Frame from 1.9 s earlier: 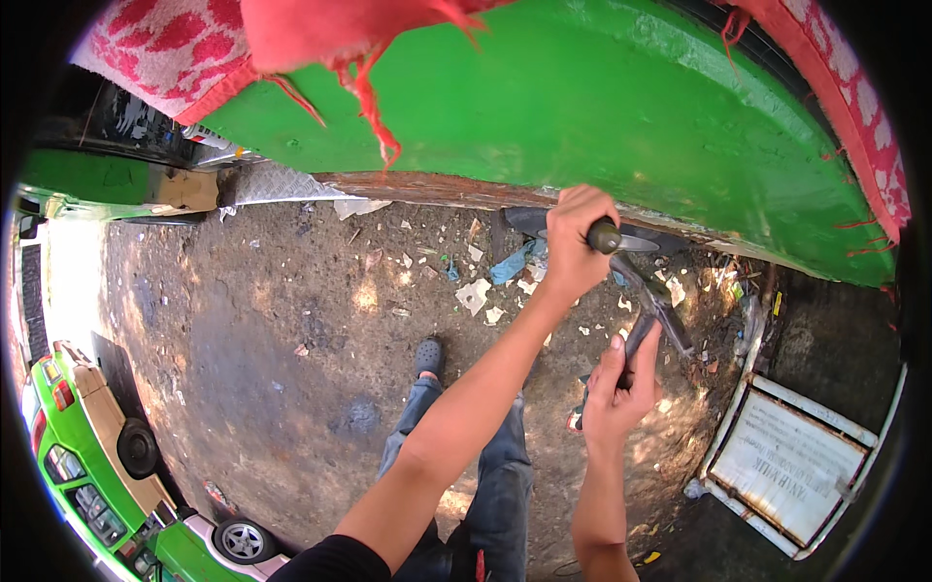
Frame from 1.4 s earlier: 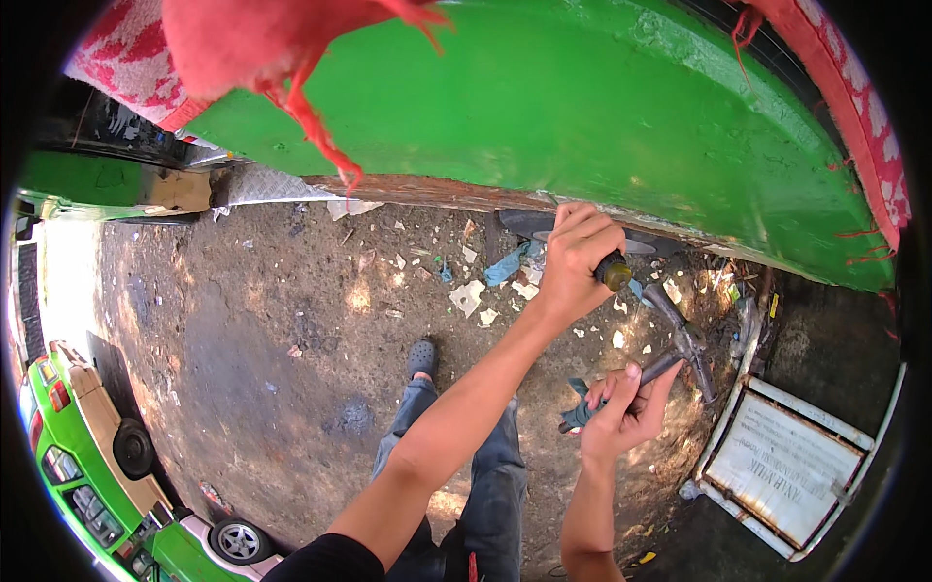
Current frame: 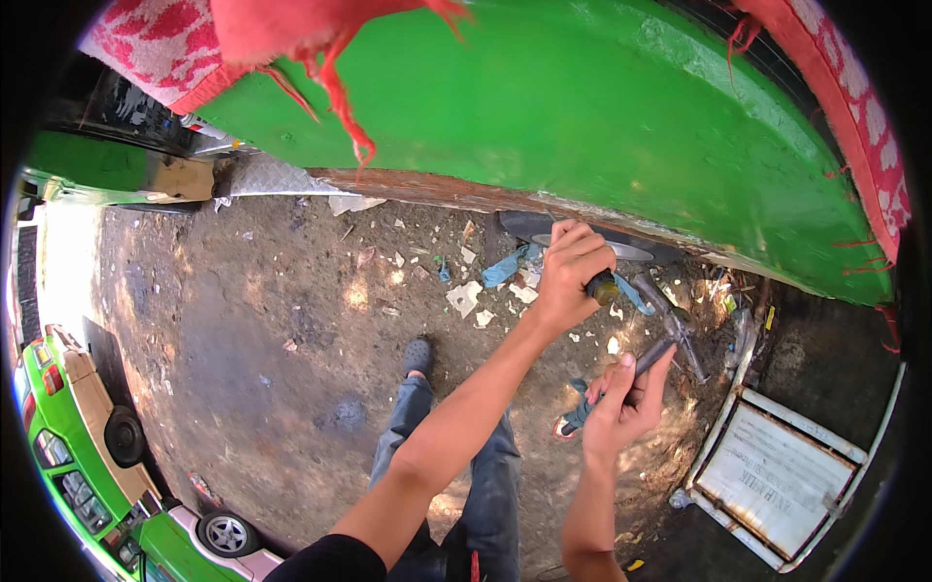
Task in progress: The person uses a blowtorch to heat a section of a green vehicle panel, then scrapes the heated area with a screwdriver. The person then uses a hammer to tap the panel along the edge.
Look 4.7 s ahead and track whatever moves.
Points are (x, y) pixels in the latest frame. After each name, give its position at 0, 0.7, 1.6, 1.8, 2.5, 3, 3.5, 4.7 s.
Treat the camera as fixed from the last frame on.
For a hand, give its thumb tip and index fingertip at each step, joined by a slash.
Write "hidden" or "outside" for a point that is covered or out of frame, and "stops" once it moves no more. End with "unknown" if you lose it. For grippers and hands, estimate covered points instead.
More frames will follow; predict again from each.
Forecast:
screwdriver with black and yellow handle: (591, 274) (608, 259) (610, 261) (606, 253) (613, 250) (616, 261) (577, 232) (608, 257)
metal hammer with cloth-wrapped handle: (652, 356) (672, 375) (671, 365) (675, 374) (682, 378) (672, 361) (665, 365) (655, 352)
left hand: (604, 274)/(602, 268) (620, 260)/(618, 254) (619, 263)/(620, 257) (618, 259)/(619, 252) (621, 250)/(621, 246) (624, 261)/(626, 255) (596, 240)/(596, 234) (611, 265)/(618, 259)
right hand: (626, 361)/(661, 336) (635, 369)/(673, 341) (647, 370)/(687, 344) (645, 372)/(682, 344) (649, 367)/(687, 340) (649, 362)/(685, 341) (643, 367)/(678, 346) (636, 353)/(663, 333)

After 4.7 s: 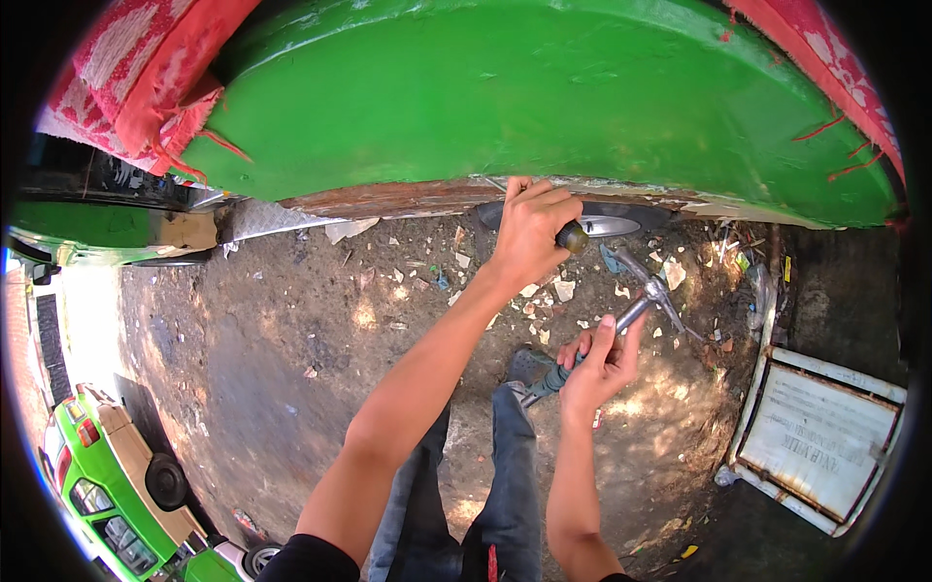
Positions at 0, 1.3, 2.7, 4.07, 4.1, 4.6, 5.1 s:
screwdriver with black and yellow handle: (558, 226) (537, 243) (553, 210) (531, 246) (530, 246) (532, 235) (537, 222)
metal hammer with cloth-wrapped handle: (631, 316) (619, 321) (645, 336) (611, 330) (610, 329) (634, 370) (598, 328)
left hand: (566, 233)/(567, 225) (553, 250)/(548, 234) (550, 205)/(545, 200) (552, 243)/(541, 237) (551, 242)/(540, 236) (550, 229)/(540, 223) (554, 219)/(543, 212)
right hand: (607, 319)/(638, 294) (593, 325)/(626, 300) (593, 321)/(638, 286) (582, 337)/(625, 307) (581, 338)/(624, 308) (595, 359)/(601, 342) (581, 338)/(612, 310)

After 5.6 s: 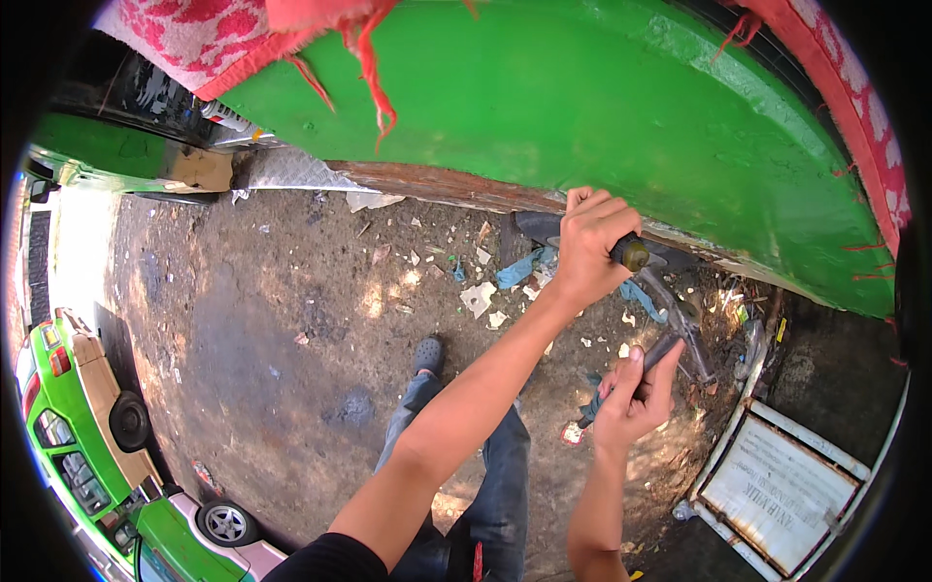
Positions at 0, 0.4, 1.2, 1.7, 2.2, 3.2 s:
screwdriver with black and yellow handle: (619, 243) (625, 246) (613, 269) (614, 266) (623, 256) (614, 222)
metal hammer with cloth-wrapped handle: (658, 352) (677, 365) (671, 362) (678, 371) (668, 357) (652, 326)
left hand: (630, 244)/(627, 239) (637, 244)/(633, 238) (628, 273)/(625, 267) (629, 267)/(625, 262) (639, 258)/(633, 249) (624, 229)/(617, 220)
right hand: (635, 358)/(682, 331) (651, 368)/(700, 341) (648, 364)/(686, 345) (654, 372)/(692, 354) (644, 365)/(693, 344) (642, 348)/(688, 320)

